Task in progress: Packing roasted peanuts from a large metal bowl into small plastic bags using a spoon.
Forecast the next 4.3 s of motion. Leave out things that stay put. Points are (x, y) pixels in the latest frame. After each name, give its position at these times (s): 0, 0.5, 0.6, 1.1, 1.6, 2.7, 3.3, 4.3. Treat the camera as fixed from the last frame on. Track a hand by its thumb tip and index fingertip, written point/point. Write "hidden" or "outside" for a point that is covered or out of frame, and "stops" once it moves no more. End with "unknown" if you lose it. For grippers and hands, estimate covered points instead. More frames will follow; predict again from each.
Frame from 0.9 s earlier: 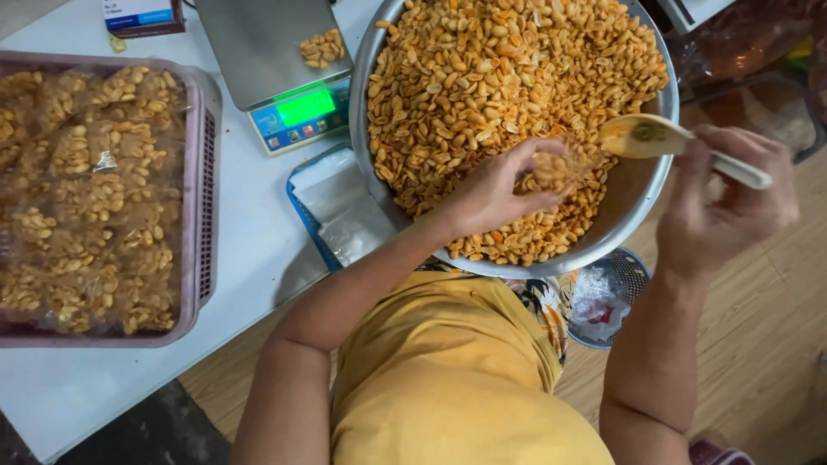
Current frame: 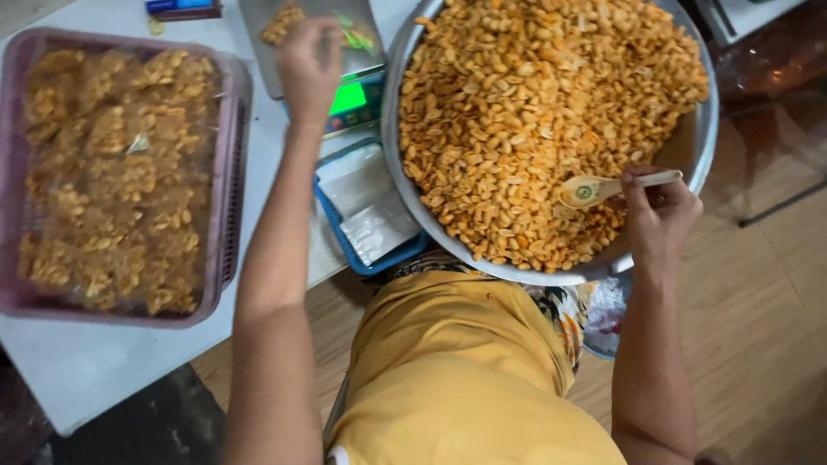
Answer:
cream plastic soup spoon: (614, 187) (609, 186) (617, 183) (695, 160) (688, 162) (587, 300) hidden (536, 291)
small clear bag of peanuts: (417, 94) (450, 122) (488, 148) (569, 201) (580, 206) (334, 198) (305, 215) (322, 216)
left hand: (332, 30)/(337, 27) (452, 140)/(453, 112) (488, 179)/(496, 133) (554, 233)/(574, 173) (566, 238)/(585, 177) (333, 210)/(326, 201) (296, 210)/(295, 207) (309, 210)/(313, 207)
right hand: (628, 172)/(627, 171) (619, 174)/(616, 174) (630, 171)/(627, 169) (718, 144)/(716, 146) (715, 144)/(713, 151) (596, 299)/(606, 314) (532, 263)/(539, 262) (543, 294)/(539, 283)

